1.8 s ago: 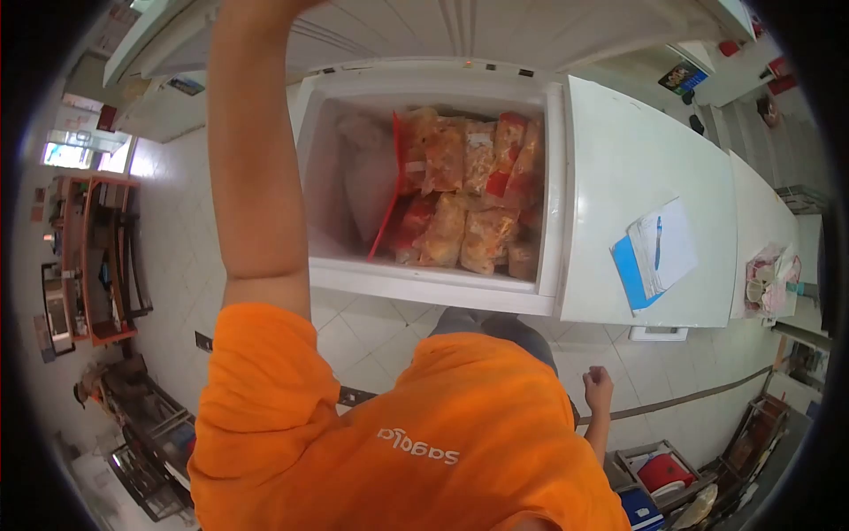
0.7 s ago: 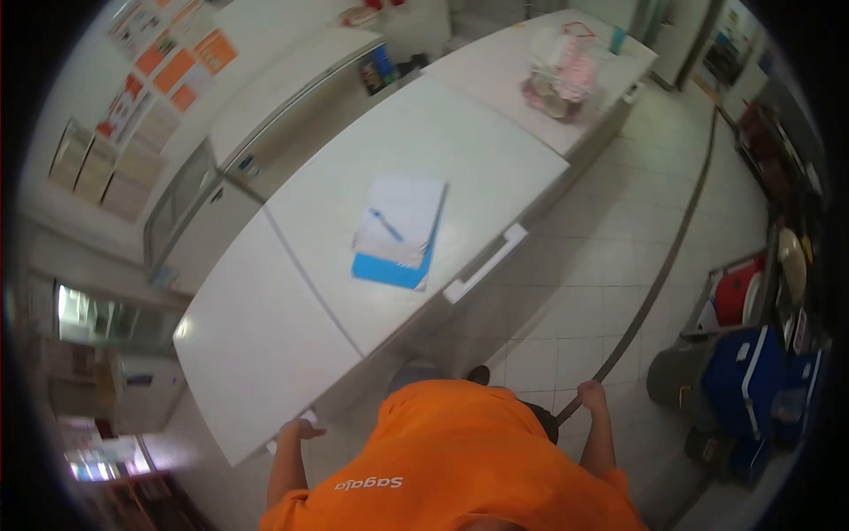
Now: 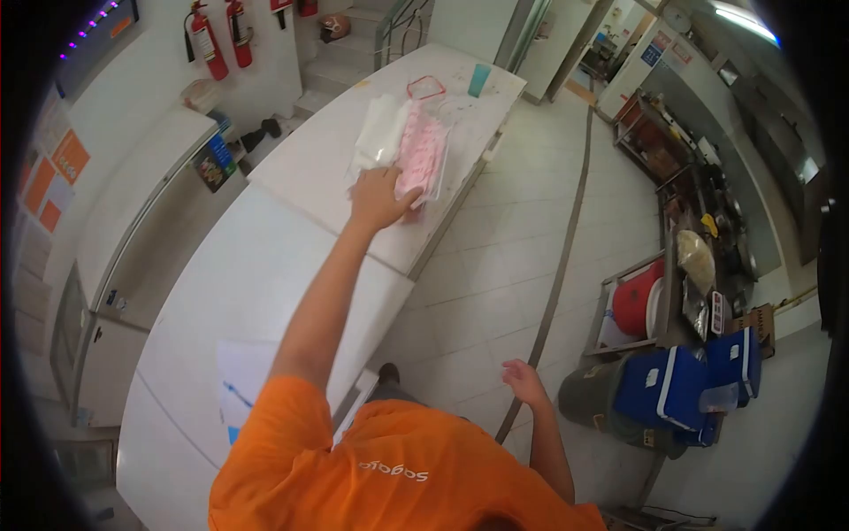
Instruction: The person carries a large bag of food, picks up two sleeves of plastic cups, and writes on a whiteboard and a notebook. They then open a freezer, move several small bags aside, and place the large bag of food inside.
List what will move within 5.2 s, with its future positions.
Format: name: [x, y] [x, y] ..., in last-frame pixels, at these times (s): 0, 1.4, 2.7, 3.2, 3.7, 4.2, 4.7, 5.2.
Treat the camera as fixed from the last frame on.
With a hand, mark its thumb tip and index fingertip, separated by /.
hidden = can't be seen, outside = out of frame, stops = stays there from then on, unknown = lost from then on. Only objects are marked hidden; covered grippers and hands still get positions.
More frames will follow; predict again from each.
bagged sleeves of pink and white plastic cups: [401, 153] [279, 230] stops
teal plastic cup: [478, 80] [483, 70] [602, 35] [589, 23] [572, 23] [551, 22] [567, 64] [564, 60]
long stained white freezer lid: [385, 146] [385, 146] [399, 27] [371, 26] [362, 49] stops
large cream food bag with handwriting: hidden hidden [504, 75] [504, 75] [473, 98] [462, 107] [462, 99] [458, 100]
left hand: [418, 186]/[401, 166] [451, 142]/[444, 140] outside outside [481, 114]/[469, 108] [464, 121]/[462, 116] [470, 111]/[456, 118] [478, 113]/[463, 110]
right hand: [504, 371]/[504, 362] [479, 70]/[488, 64] [619, 47]/[617, 33] [608, 38]/[606, 22] [591, 32]/[589, 17] [569, 37]/[569, 31] [574, 76]/[586, 69] [572, 72]/[582, 66]

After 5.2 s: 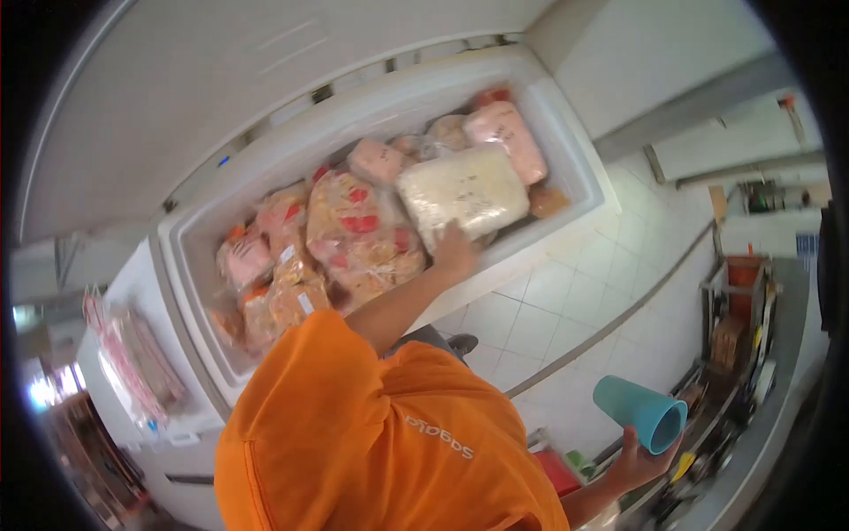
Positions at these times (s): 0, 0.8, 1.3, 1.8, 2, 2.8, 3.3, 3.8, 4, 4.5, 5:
teal plastic cup: [639, 412] outside outside hidden hidden hidden hidden hidden hidden hidden hidden
long stained white freezer lid: [225, 86] [225, 86] [225, 86] [225, 86] [225, 86] [261, 63] [280, 275] [258, 355] [258, 355] hidden hidden
left hand: [475, 244]/[459, 219] [533, 342]/[539, 325] [512, 396]/[509, 382] [439, 366]/[435, 355] [306, 227]/[255, 206] unknown
right hand: [631, 419]/[677, 407] outside outside [513, 510]/[511, 512] [528, 473]/[534, 472] [511, 443]/[514, 440] [506, 352]/[507, 348] [344, 442]/[345, 433] [298, 463]/[299, 455] [229, 456]/[232, 450] unknown

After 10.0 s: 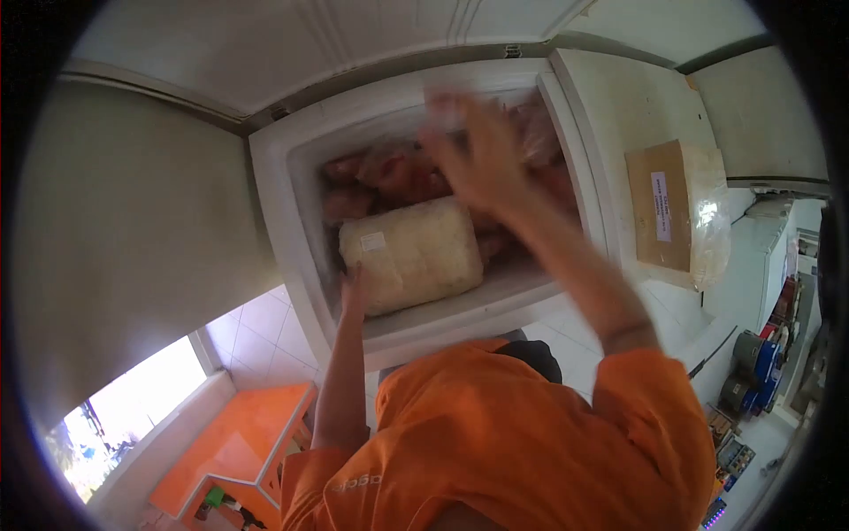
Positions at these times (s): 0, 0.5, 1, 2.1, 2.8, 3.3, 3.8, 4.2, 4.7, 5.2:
large cream food bag with white sticker: [411, 255] [409, 249] [426, 210] [460, 184] [472, 162] [472, 163] [477, 172] [476, 175] [474, 179] [464, 179]
small meat bag with red label: [398, 173] [398, 173] [398, 173] [398, 173] [398, 173] [398, 173] [398, 173] [398, 173] [398, 173] [380, 191]
left hand: [357, 261]/[342, 267] [336, 243]/[348, 249] [358, 253]/[375, 245] [435, 176]/[426, 182] [440, 162]/[439, 167] [455, 168]/[436, 165] [424, 261]/[418, 256] [387, 323]/[369, 311] [382, 324]/[367, 319] [378, 327]/[367, 325]
right hand: [432, 135]/[448, 99] [469, 207]/[469, 220] [450, 139]/[461, 150] [485, 136]/[493, 129] [465, 164]/[474, 166] [478, 159]/[494, 133] [461, 167]/[485, 138] unknown

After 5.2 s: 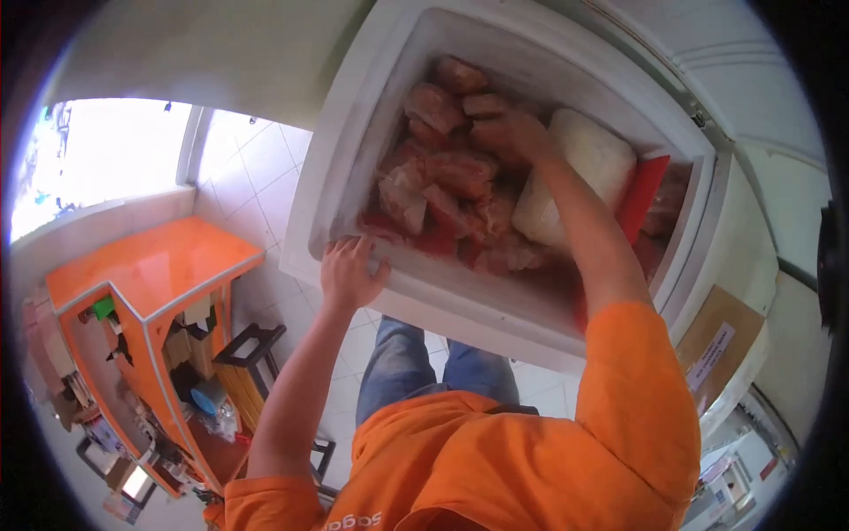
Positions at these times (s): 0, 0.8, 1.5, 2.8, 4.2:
small meat bag with red label: [491, 119] [558, 291] [558, 279] hidden hidden
small clear bag of meat: hidden [505, 104] [493, 124] [525, 241] hidden
small clear bag of meat: [432, 108] [432, 108] [432, 108] [592, 240] [575, 223]
small meat bag with red label: [459, 74] [459, 74] [459, 74] [459, 74] [455, 105]
right hand: [499, 127]/[498, 121] [574, 302]/[576, 299] [521, 147]/[520, 139] [631, 225]/[633, 220] [471, 103]/[474, 104]

